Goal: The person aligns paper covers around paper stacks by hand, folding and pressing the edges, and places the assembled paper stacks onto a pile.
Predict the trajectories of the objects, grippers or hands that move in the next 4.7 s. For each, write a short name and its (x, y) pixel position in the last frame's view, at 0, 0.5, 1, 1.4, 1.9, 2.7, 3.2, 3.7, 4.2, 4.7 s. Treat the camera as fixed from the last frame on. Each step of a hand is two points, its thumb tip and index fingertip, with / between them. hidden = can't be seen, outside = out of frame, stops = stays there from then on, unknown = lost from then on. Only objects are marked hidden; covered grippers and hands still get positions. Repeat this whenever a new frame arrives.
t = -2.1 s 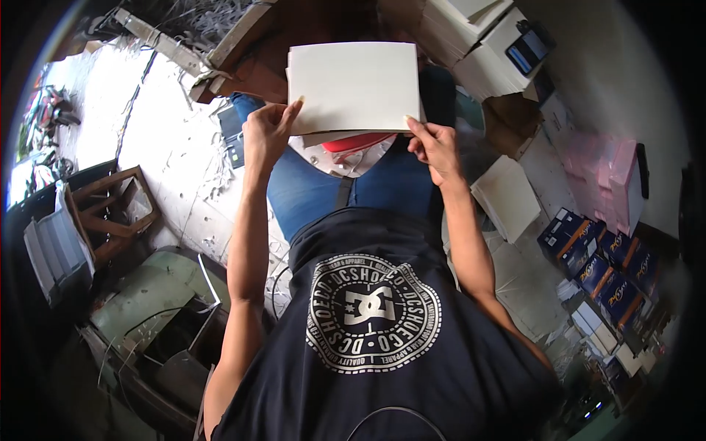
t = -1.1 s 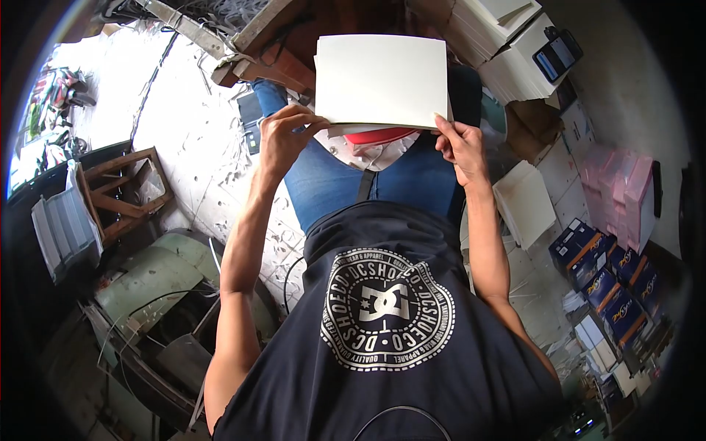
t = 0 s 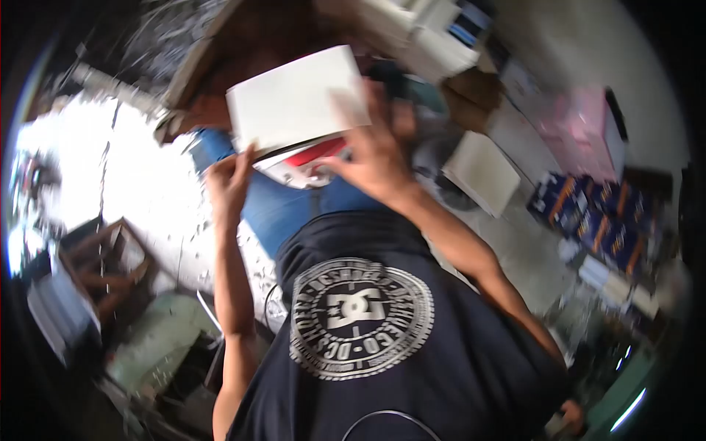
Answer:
paper stack with cream cover: (298, 101) (535, 150) (491, 171) stops
cream cover sheet: hidden hidden hidden outside outside (253, 207) (246, 219) (330, 112) (304, 33) (327, 29)
left hand: (248, 147)/(251, 171) (414, 215)/(417, 192) (294, 156)/(295, 137) (222, 143)/(231, 137) (252, 69)/(261, 66) (291, 159)/(278, 135) (313, 142)/(301, 132) (131, 44)/(132, 35) (159, 104)/(143, 112) (278, 160)/(256, 136)
right hand: (329, 156)/(345, 92) (548, 170)/(550, 167) (442, 189)/(435, 185) (458, 123)/(438, 129) outside (333, 124)/(327, 118) (317, 135)/(317, 142) (466, 120)/(461, 127) (386, 67)/(385, 56) (398, 65)/(400, 65)

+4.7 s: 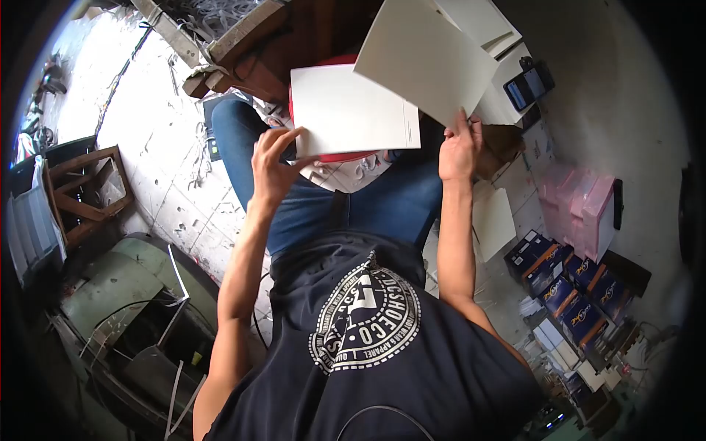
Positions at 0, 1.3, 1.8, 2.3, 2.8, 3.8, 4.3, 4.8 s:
white printed paper stack: (353, 109) hidden hidden hidden hidden (352, 53) (351, 100) (347, 97)
cream cover sheet: (425, 58) (349, 99) (352, 99) (365, 98) (365, 99) hidden hidden hidden
cream cover sheet: hidden hidden hidden hidden hidden hidden (478, 16) outside
left hand: (313, 157)/(300, 125) (295, 146)/(292, 140) (296, 140)/(292, 142) (298, 135)/(295, 142) (298, 136)/(297, 141) (300, 114)/(295, 107) (294, 134)/(290, 129) (320, 124)/(317, 90)
right hand: (461, 113)/(462, 113) (412, 126)/(414, 131) (410, 124)/(413, 130) (409, 124)/(421, 134) (396, 132)/(419, 117) (413, 104)/(405, 96) (461, 33)/(489, 23) (458, 61)/(454, 35)

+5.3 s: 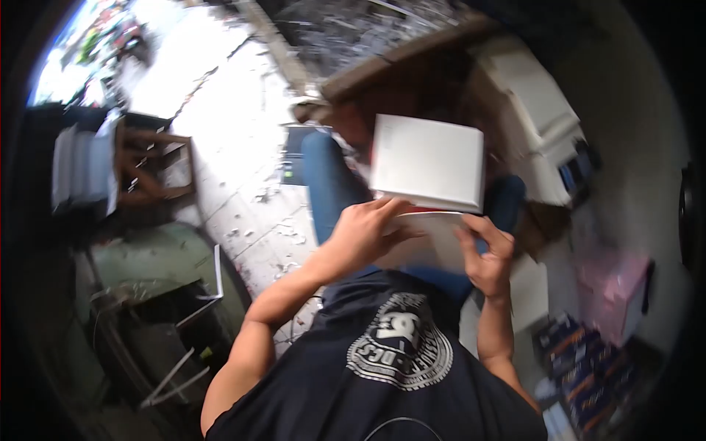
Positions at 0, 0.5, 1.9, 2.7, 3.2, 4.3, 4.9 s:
cream cover sheet: (425, 240) (394, 247) (436, 150) (436, 159) stops
left hand: (412, 232)/(414, 210) (438, 217)/(443, 196) (394, 167)/(374, 181) (388, 168)/(378, 180) (389, 169)/(378, 182) (382, 192)/(381, 185) (378, 184)/(373, 181)
right hand: (461, 233)/(463, 214) (446, 215)/(441, 213) (477, 182)/(485, 189) (473, 187)/(483, 195) (473, 188)/(483, 194) (466, 197)/(483, 206) (458, 199)/(475, 187)

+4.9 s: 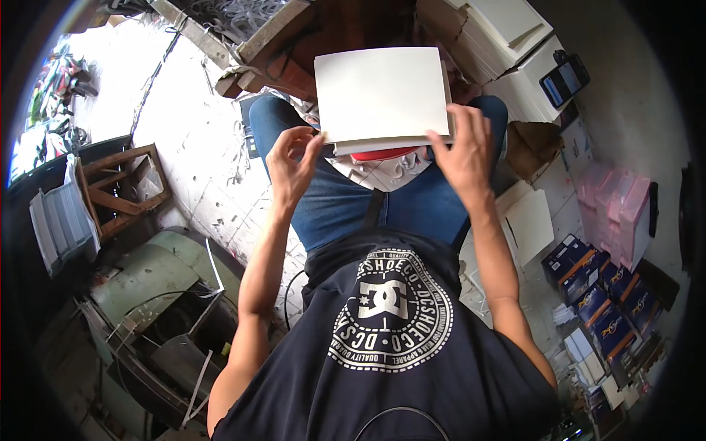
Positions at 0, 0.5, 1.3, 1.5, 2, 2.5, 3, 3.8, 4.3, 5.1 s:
white printed paper stack: hidden hidden (573, 238) (587, 255) (576, 242) (522, 231) stops
cream cover sheet: hidden hidden hidden hidden hidden hidden outside (443, 13) (377, 189) (578, 107)
left hand: (324, 138)/(318, 135) (331, 135)/(333, 150) (327, 129)/(327, 123) (322, 123)/(319, 115) (274, 142)/(273, 136) (271, 158)/(267, 145) (244, 233)/(238, 225) (424, 32)/(415, 16) (380, 141)/(388, 118) outside
right hand: (424, 134)/(442, 116) (408, 169)/(430, 126) (577, 246)/(577, 241) (583, 261)/(582, 263) (556, 253)/(569, 246) (548, 78)/(568, 68) (484, 14)/(516, 2) (448, 92)/(445, 56) (407, 154)/(398, 140) (575, 236)/(572, 215)

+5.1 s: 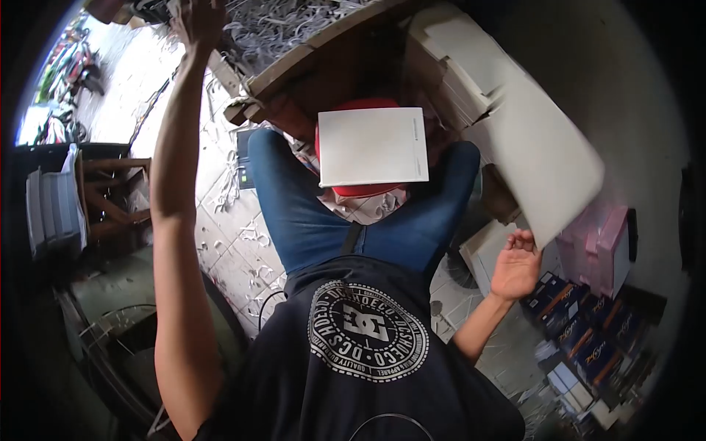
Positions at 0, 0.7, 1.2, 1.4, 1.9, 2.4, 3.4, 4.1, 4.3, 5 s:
white printed paper stack: (372, 146) hidden hidden hidden hidden hidden hidden (341, 143) (375, 105) (381, 136)
cream cover sheet: (529, 138) (372, 141) (369, 144) (369, 144) (369, 145) (369, 144) (371, 145) hidden hidden hidden
left hand: outside (325, 191)/(316, 186) (321, 190)/(321, 184) (320, 189)/(320, 185) (325, 187)/(320, 184) (328, 184)/(322, 186) (327, 180)/(324, 188) (307, 178)/(313, 169) (321, 140)/(326, 141) (284, 189)/(276, 178)
right hand: (533, 250)/(529, 232) (429, 158)/(431, 157) (423, 161)/(424, 161) (422, 160)/(424, 161) (421, 159)/(423, 161) (419, 159)/(423, 161) (367, 185)/(384, 153) (357, 163)/(354, 147) (416, 146)/(411, 137) (472, 76)/(489, 71)

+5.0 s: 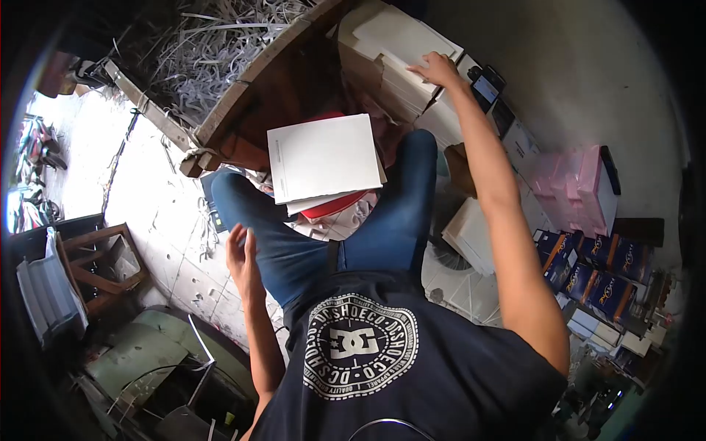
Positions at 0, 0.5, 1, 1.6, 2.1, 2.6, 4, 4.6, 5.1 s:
cream cover sheet: (410, 42) (323, 30) (300, 226) (301, 251) (394, 113) (307, 151) (323, 158) stops
left hand: (253, 230)/(243, 221) (308, 142)/(305, 114) (272, 222)/(268, 215) (311, 195)/(307, 184) (144, 69)/(131, 73) (271, 164)/(270, 165) (288, 163)/(269, 181) (288, 165)/(272, 179) (278, 182)/(270, 174)
right hand: (408, 67)/(425, 57) (375, 105)/(371, 94) (317, 205)/(303, 185) (310, 194)/(311, 196) (490, 187)/(472, 173) (360, 155)/(369, 160) (366, 165)/(382, 168) (372, 179)/(386, 190) (368, 180)/(373, 196)

